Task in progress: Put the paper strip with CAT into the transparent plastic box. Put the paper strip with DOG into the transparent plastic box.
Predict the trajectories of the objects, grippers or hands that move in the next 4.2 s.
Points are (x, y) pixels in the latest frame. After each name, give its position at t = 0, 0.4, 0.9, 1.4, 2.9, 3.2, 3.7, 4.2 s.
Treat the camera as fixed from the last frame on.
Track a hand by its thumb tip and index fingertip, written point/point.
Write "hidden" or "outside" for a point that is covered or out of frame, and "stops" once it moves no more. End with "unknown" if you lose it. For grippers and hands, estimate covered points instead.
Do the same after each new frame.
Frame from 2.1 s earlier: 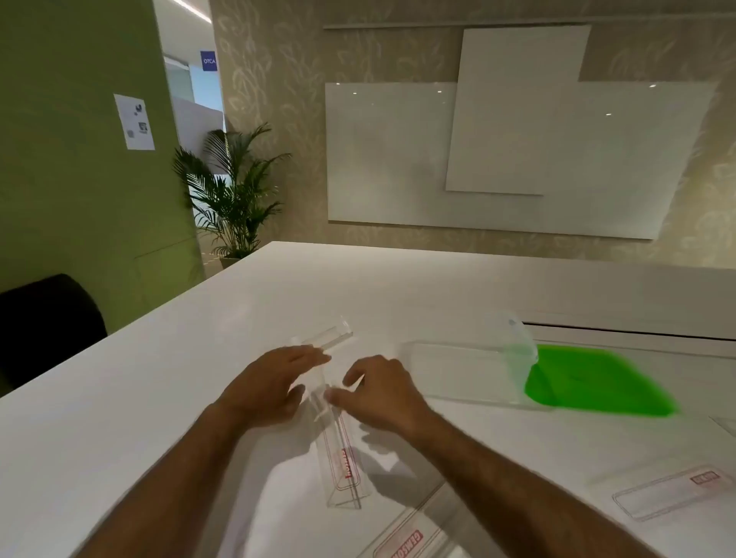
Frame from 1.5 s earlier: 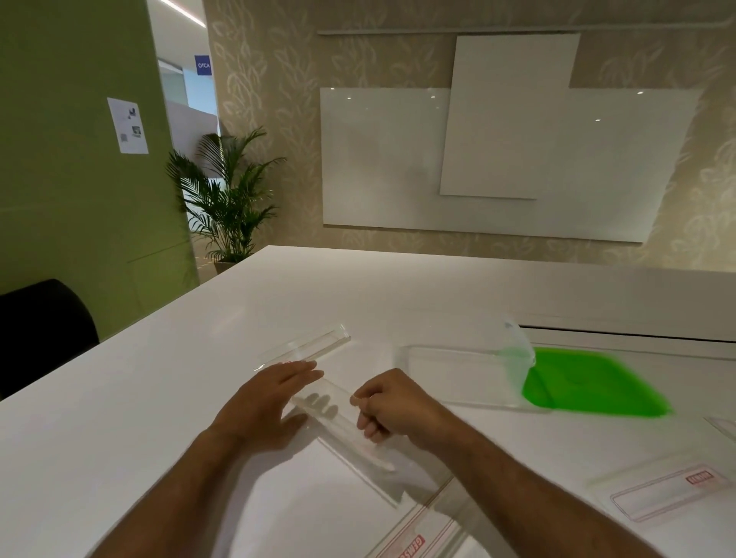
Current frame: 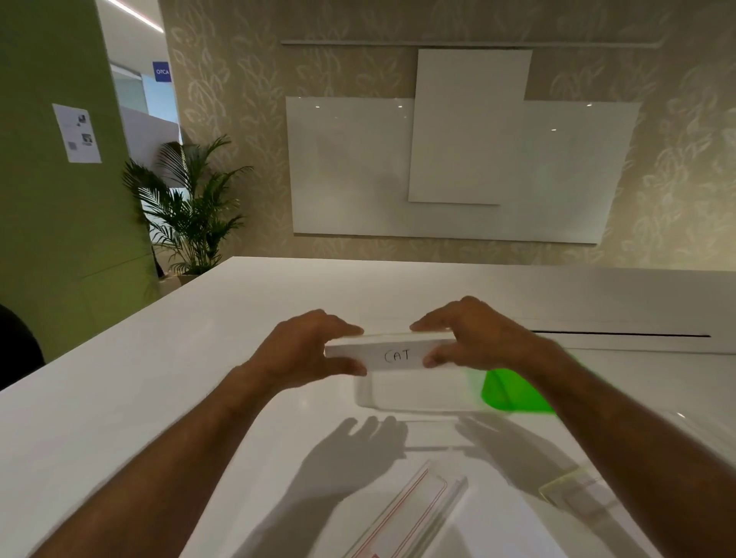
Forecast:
CAT paper strip in clear holder: (391, 353) (410, 323) (415, 358) (415, 380) (419, 395) stops
DOG paper strip in clear holder: (408, 513) (408, 513) (408, 513) (408, 513) (408, 513) (408, 513) (392, 530) (391, 511)
left hand: (364, 363)/(365, 324) (382, 334)/(383, 313) (386, 364)/(374, 356) (380, 385)/(380, 371) (391, 373)/(356, 314) (391, 425)/(356, 348) (415, 509)/(399, 504) (391, 474)/(395, 487)
right hand: (425, 359)/(413, 323) (436, 338)/(424, 310) (443, 370)/(431, 353) (445, 388)/(431, 374) (424, 374)/(447, 316) (422, 438)/(437, 368) (427, 482)/(410, 461) (431, 484)/(415, 445)

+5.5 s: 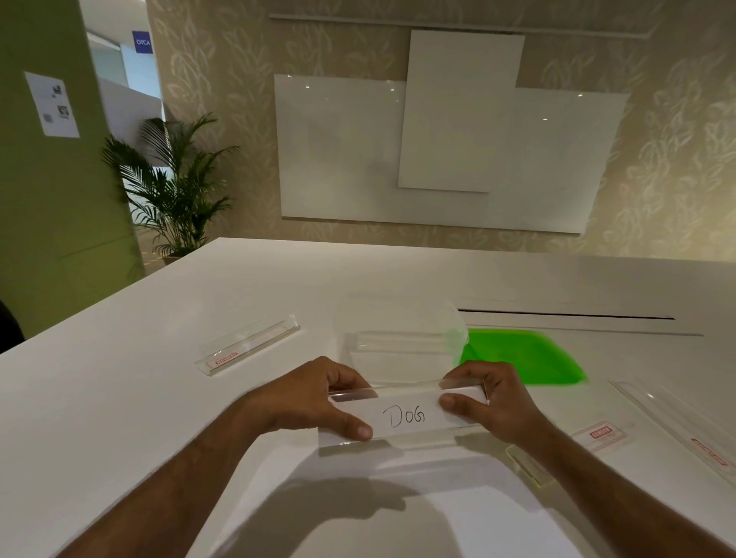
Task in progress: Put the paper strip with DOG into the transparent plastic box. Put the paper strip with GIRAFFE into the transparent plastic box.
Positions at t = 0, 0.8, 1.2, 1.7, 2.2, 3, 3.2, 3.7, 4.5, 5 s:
DOG paper strip in clear holder: (405, 416) (407, 307) (400, 324) (398, 345) (399, 347) (402, 353) stops
GIRAFFE paper strip in clear holder: (577, 446) (577, 446) (577, 446) (577, 446) (577, 446) (577, 446) (577, 446) (577, 446) (577, 446) (563, 411)
left hand: (371, 434)/(376, 402) (375, 316)/(381, 292) (366, 324)/(376, 317) (364, 338)/(374, 336) (367, 353)/(374, 340) (412, 314)/(385, 264) (415, 326)/(385, 272) (459, 350)/(429, 291) (573, 436)/(544, 410) (525, 414)/(522, 420)
right hand: (438, 401)/(443, 389) (429, 311)/(431, 296) (437, 322)/(432, 322) (438, 339)/(426, 336) (438, 332)/(425, 340) (430, 315)/(453, 265) (441, 324)/(467, 276) (510, 354)/(538, 306) (594, 422)/(578, 403) (587, 418)/(579, 396)

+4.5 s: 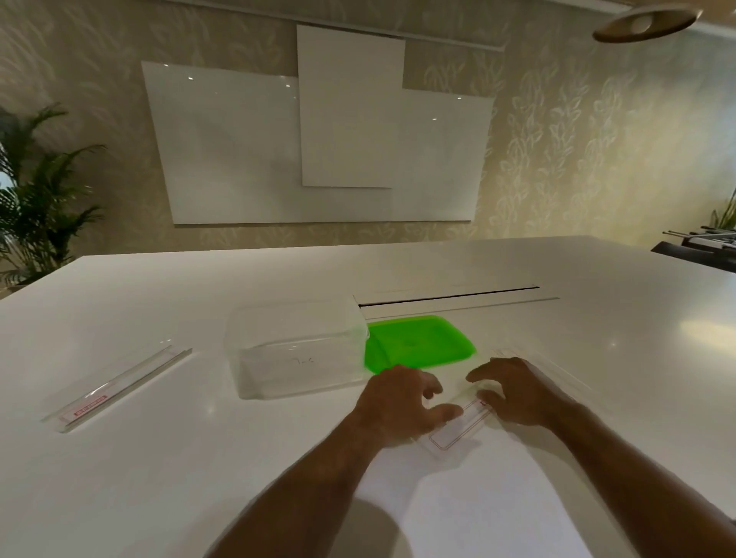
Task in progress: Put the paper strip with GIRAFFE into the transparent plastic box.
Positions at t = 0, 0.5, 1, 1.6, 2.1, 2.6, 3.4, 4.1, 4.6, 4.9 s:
GIRAFFE paper strip in clear holder: (462, 422) (453, 388) (446, 381) (448, 347) (436, 349) (420, 329) (332, 308) (298, 316) (298, 341) (299, 342)
left hand: (461, 409)/(438, 390) (422, 397)/(419, 404) (424, 385)/(429, 378) (414, 417)/(405, 328) (411, 404)/(402, 325) (370, 364)/(351, 305) (296, 337)/(294, 288) (264, 328)/(269, 311) (263, 351)/(269, 333) (262, 352)/(269, 334)
right hand: (481, 391)/(468, 376) (475, 388)/(467, 370) (464, 406)/(448, 359) (441, 382)/(425, 343) unknown

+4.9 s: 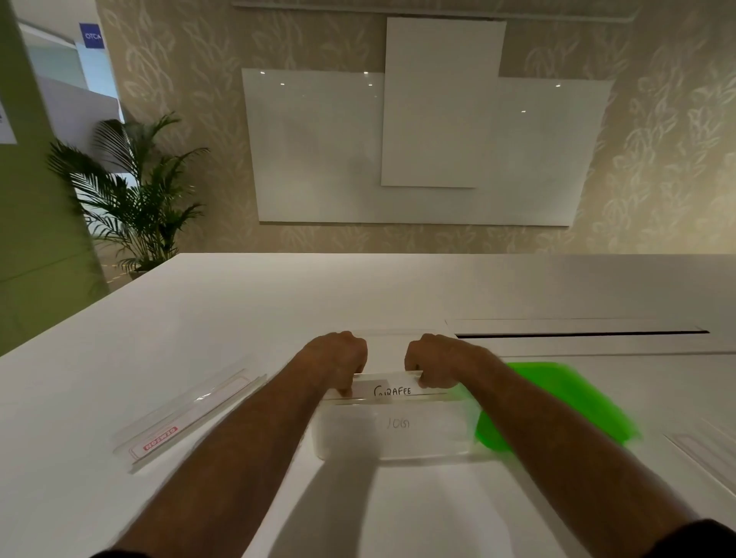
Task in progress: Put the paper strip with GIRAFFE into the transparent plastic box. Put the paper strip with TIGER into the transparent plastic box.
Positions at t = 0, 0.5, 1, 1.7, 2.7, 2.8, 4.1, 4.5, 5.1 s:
TIGER paper strip in clear holder: (191, 415) (191, 415) (191, 415) (191, 415) (179, 416) (178, 417) (184, 411) (250, 428) (324, 403)
left hand: (343, 395)/(352, 371) (369, 324)/(363, 286) (363, 337)/(319, 268) (203, 379)/(147, 314) (157, 424)/(161, 413) (157, 424)/(164, 409) (163, 400)/(174, 364) (229, 471)/(228, 371) (291, 414)/(295, 367)
right hand: (422, 379)/(408, 365) (400, 299)/(411, 275) (385, 320)/(435, 257) (242, 364)/(283, 290) (210, 410)/(196, 378) (210, 407)/(198, 384) (239, 405)/(240, 355) (293, 399)/(306, 379) (364, 395)/(371, 367)

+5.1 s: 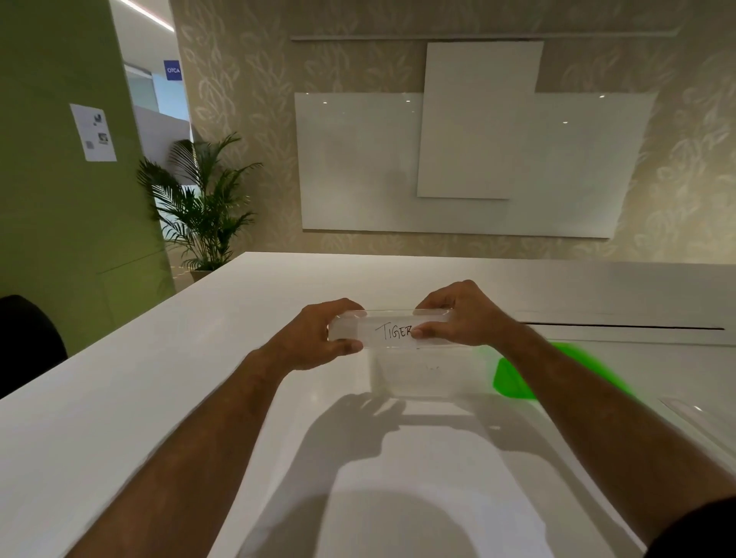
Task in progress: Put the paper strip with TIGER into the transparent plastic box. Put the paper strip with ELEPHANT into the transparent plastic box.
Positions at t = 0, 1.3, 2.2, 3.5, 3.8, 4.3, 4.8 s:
TIGER paper strip in clear holder: (389, 329) (422, 356) (428, 367) stops
ELEPHANT paper strip in clear holder: (701, 420) (701, 420) (701, 420) (701, 420) (701, 420) (701, 420) outside
left hand: (364, 342)/(365, 314) (388, 346)/(393, 344) (414, 313)/(408, 302) (551, 369)/(528, 309) (614, 395)/(595, 332) (687, 435)/(699, 373) (733, 430)/outside
right hand: (413, 332)/(417, 318) (455, 349)/(446, 343) (453, 305)/(454, 291) (591, 374)/(641, 327) (680, 405)/outside outside outside

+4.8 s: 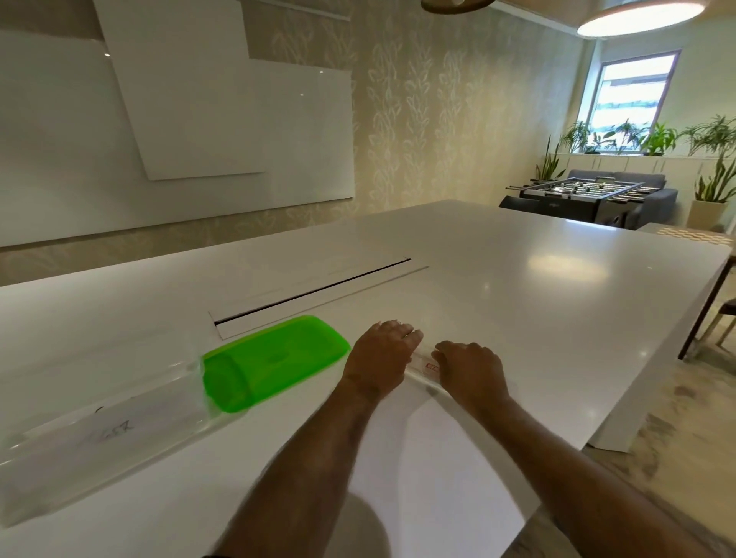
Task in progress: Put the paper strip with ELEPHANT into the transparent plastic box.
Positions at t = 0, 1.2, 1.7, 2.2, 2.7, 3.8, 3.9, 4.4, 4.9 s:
ELEPHANT paper strip in clear holder: (423, 366) (352, 343) (319, 344) (274, 349) (154, 331) (117, 381) (119, 385) (126, 400) (127, 401)
left hand: (404, 352)/(416, 329) (346, 338)/(337, 344) (235, 332)/(258, 334) (220, 373)/(205, 343) (79, 360)/(74, 326) (39, 415)/(32, 392) (42, 416)/(34, 391) (47, 432)/(41, 408) (61, 418)/(57, 389)
right hand: (440, 356)/(444, 362) (381, 367)/(372, 318) (354, 366)/(342, 313) (313, 369)/(299, 315) (193, 342)/(174, 297) (157, 359)/(126, 360) (157, 361)/(129, 362) (153, 371)/(131, 371) (126, 355)/(117, 332)

